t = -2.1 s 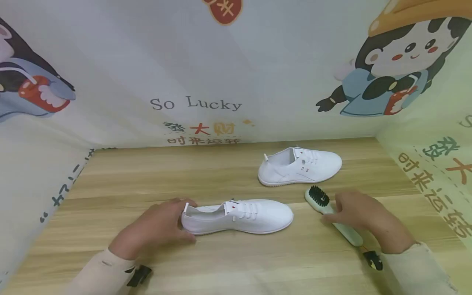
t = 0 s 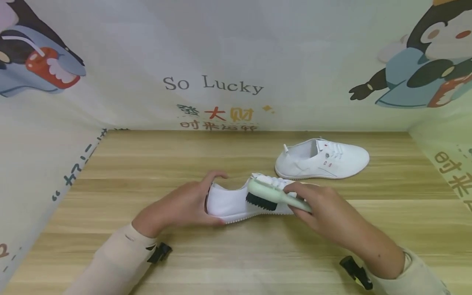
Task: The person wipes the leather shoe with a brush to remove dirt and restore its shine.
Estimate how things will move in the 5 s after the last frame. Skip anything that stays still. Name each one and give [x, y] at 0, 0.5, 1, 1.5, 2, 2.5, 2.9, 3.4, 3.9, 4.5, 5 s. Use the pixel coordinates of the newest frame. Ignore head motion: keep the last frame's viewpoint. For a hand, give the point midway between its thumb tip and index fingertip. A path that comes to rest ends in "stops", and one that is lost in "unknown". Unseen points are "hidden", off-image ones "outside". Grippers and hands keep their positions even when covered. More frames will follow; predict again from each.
white leather shoe: [254, 202] [270, 203] [272, 210] [273, 205] stops
light green shoe brush: [277, 197] [269, 208] [267, 204] [261, 205] [256, 202] [254, 211] [255, 208] [259, 207] [258, 215] [255, 215] [272, 208]
left hand: [221, 196] [224, 207] [228, 208] [229, 207] [231, 207] [227, 212] stops
right hand: [277, 197] [269, 204] [264, 204] [262, 204] [258, 204] [256, 208] [257, 207] [259, 206] [260, 214] [258, 215] [273, 208]

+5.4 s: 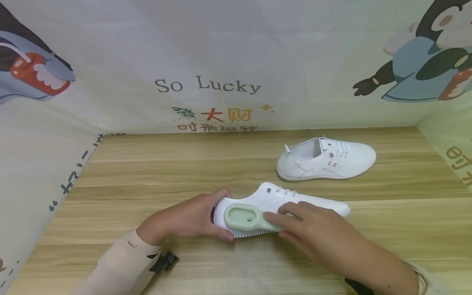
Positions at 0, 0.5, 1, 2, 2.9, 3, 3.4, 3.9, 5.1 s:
light green shoe brush: [260, 220] [271, 217] [265, 223] [267, 223] [265, 221] [267, 222] [277, 215] [267, 219] [254, 220]
right hand: [265, 220] [274, 216] [268, 223] [270, 223] [267, 223] [269, 223] [279, 217] [269, 222] [258, 221]

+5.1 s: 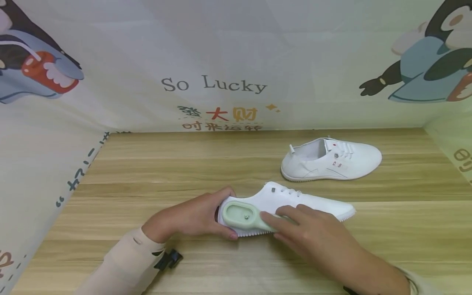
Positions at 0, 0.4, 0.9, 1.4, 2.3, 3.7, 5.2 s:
white leather shoe: [280, 206] [279, 207] [278, 206] [279, 206] [277, 206] [272, 205] [269, 208]
light green shoe brush: [258, 219] [267, 221] [278, 211] [267, 222] [270, 219] [272, 208] [283, 207]
left hand: [232, 217] [232, 217] [232, 214] [231, 215] [229, 215] [229, 204] [229, 207]
right hand: [262, 220] [271, 222] [278, 212] [269, 220] [272, 221] [273, 209] [283, 210]

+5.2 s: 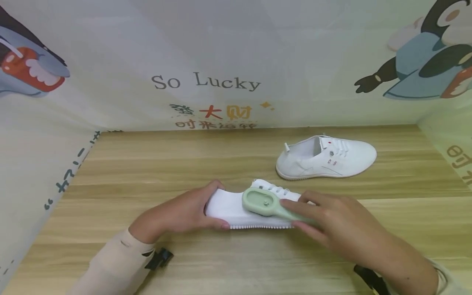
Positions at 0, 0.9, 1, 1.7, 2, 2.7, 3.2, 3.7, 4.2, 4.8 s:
light green shoe brush: [278, 206] [267, 212] [267, 213] [292, 211] [279, 215] [292, 214] [280, 219] [289, 214] [289, 212] [295, 209]
right hand: [278, 210] [265, 216] [266, 217] [294, 212] [278, 212] [286, 210] [277, 217] [287, 213] [282, 212] [290, 208]

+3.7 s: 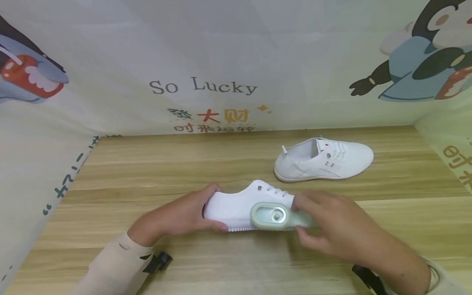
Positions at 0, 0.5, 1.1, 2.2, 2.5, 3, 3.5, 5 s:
white leather shoe: [263, 206] [262, 206] [263, 207] [257, 205] [251, 199] [250, 196] [253, 212] [249, 218]
light green shoe brush: [287, 216] [287, 214] [293, 211] [304, 204] [304, 198] [307, 190] [307, 204] [314, 220]
left hand: [223, 208] [223, 209] [223, 209] [214, 207] [208, 201] [204, 197] [206, 204] [203, 215]
right hand: [285, 215] [280, 214] [288, 210] [298, 206] [290, 194] [293, 188] [292, 197] [296, 216]

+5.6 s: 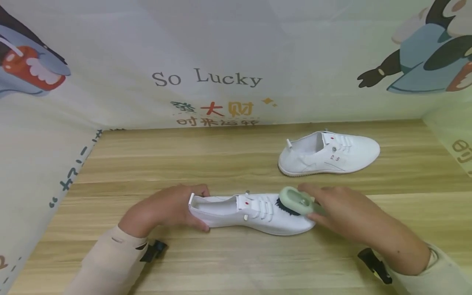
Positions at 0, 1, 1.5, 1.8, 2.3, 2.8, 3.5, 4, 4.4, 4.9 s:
light green shoe brush: [308, 206] [306, 206] [313, 215] [306, 208] [314, 211] [307, 204] [306, 207] [313, 210] [308, 206] [313, 200]
right hand: [291, 199] [289, 199] [296, 209] [289, 200] [296, 204] [290, 198] [290, 200] [295, 202] [292, 198] [295, 193]

